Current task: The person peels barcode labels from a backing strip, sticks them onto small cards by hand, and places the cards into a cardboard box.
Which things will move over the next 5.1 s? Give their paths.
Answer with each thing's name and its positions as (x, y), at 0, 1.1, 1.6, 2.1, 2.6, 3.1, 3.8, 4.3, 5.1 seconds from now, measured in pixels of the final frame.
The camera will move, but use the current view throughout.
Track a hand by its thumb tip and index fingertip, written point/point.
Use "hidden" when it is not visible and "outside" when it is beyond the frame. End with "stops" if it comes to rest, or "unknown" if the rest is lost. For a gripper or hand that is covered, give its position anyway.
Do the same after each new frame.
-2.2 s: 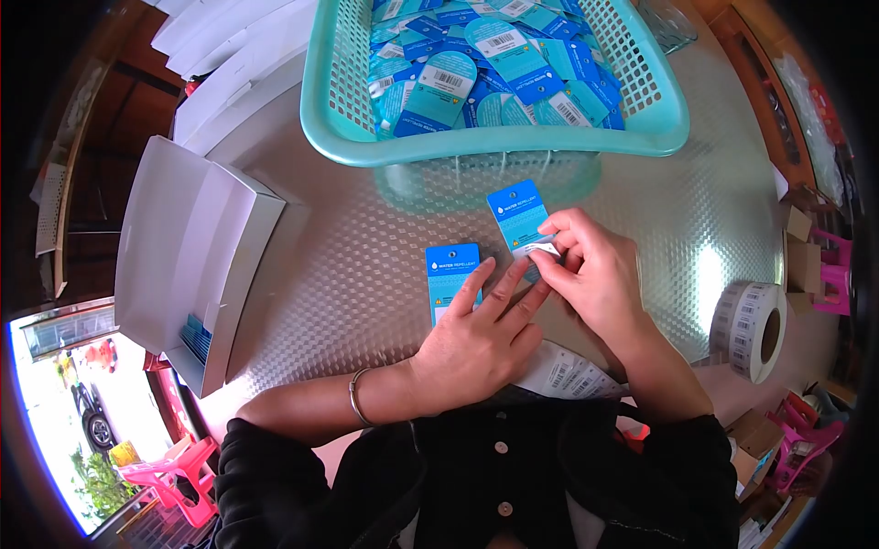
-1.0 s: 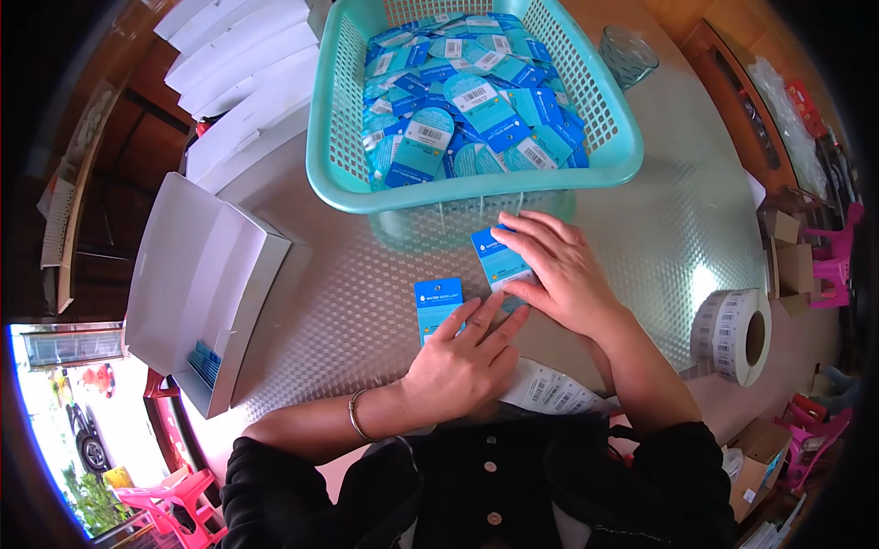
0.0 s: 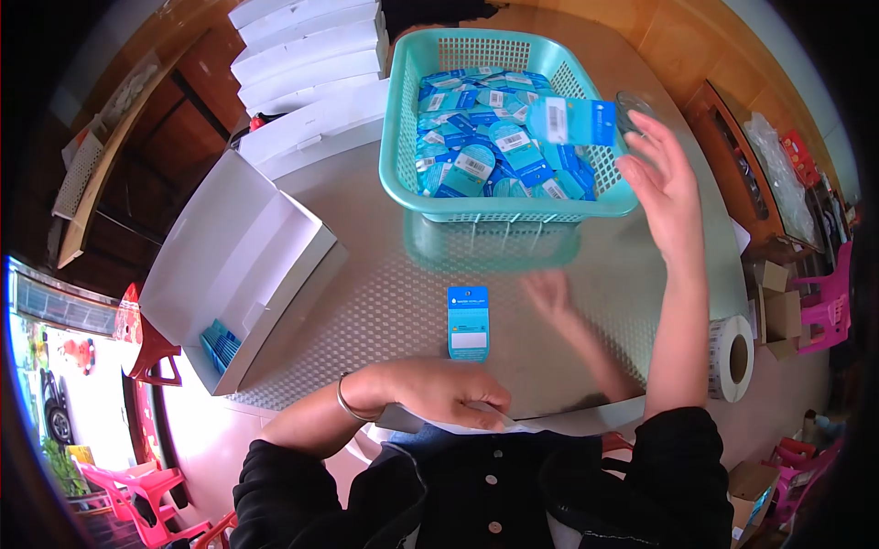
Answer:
blue hang tag card: (468, 324) (468, 324) (468, 324) (468, 324) (468, 324) (506, 292) stops
white barcode label: hidden (515, 358) (517, 355) (540, 361) (506, 282) (516, 290) (519, 296) stops
white label backing strip: (488, 423) (492, 377) (489, 385) (520, 416) (534, 411) stops
left hand: (497, 427)/(484, 422) (500, 348)/(511, 355) (505, 348)/(516, 356) (492, 390)/(492, 380) (486, 380)/(487, 365) stops
right hand: (617, 164)/(621, 135) (528, 376)/(490, 324) (527, 365)/(514, 341) (553, 352)/(550, 346) (518, 283)/(514, 277) (528, 290)/(521, 272) (525, 296)/(522, 284) (523, 302)/(520, 287) (523, 304)/(520, 288)

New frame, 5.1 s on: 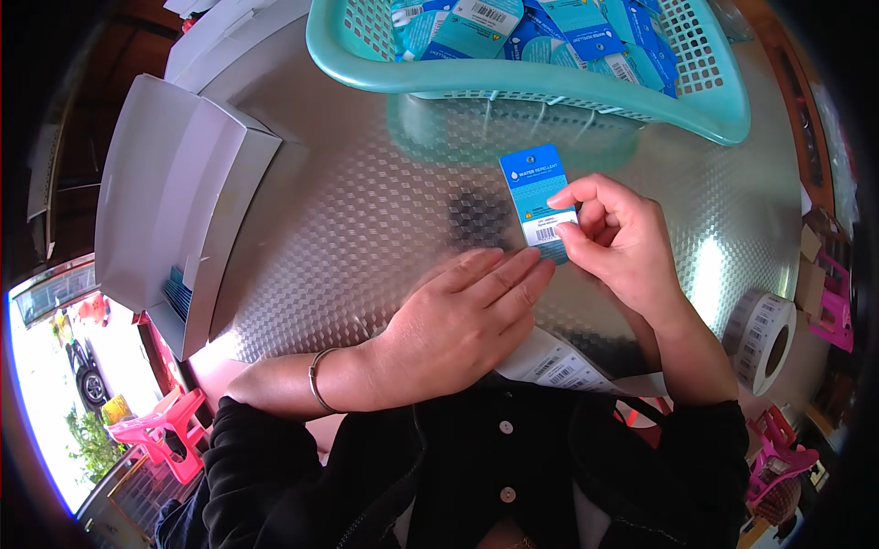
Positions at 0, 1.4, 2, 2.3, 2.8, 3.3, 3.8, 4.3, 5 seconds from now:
blue hang tag card: (541, 205) (539, 203) (540, 204) (542, 205) (537, 217) (573, 296) hidden hidden hidden
white barcode label: (549, 228) (548, 227) (550, 228) (550, 228) (546, 243) (584, 336) hidden hidden hidden
white label backing strip: (552, 364) (552, 364) (552, 364) (552, 364) (552, 364) (535, 369) (526, 365) (509, 402) (457, 389)
left hand: (497, 336)/(498, 317) (493, 333)/(501, 312) (494, 331)/(502, 311) (495, 330)/(501, 311) (512, 365)/(507, 353) (511, 377)/(495, 362) (507, 374)/(493, 358) (489, 424)/(487, 410) outside
right hand: (557, 232)/(556, 208) (553, 234)/(555, 203) (566, 214)/(580, 164) (571, 205)/(575, 152) (547, 251)/(544, 176) (591, 263)/(579, 227) (629, 356)/(623, 274) (579, 451)/(578, 433) (525, 441)/(495, 428)

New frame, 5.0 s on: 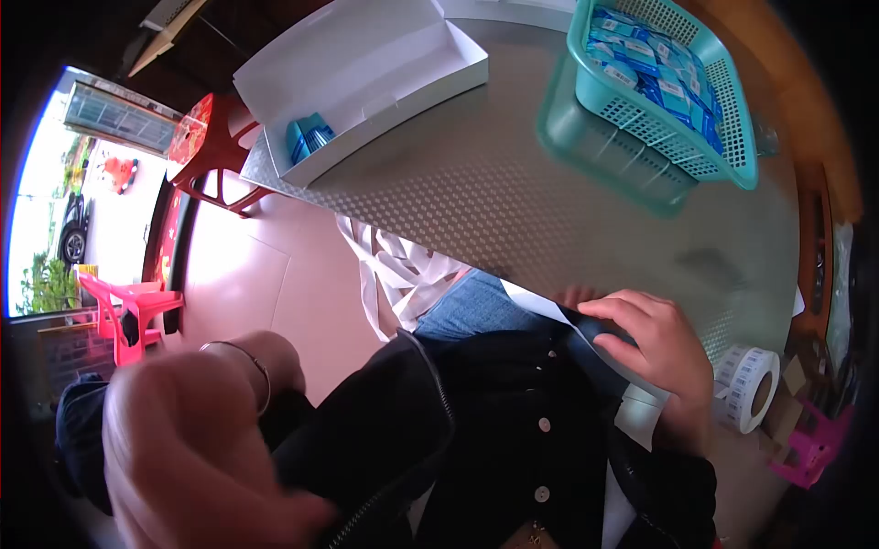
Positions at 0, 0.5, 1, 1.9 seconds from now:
open white cardboard box: (364, 85) (364, 85) (364, 85) (457, 174)
stack of blue cards: (309, 137) (309, 137) (310, 149) (367, 270)
left hand: (197, 469)/(168, 452) (284, 148)/(323, 119) (292, 153)/(317, 140) (380, 260)/(392, 240)
right hand: (602, 339)/(590, 308) (614, 288)/(608, 264) (601, 287)/(602, 257) (560, 284)/(554, 280)

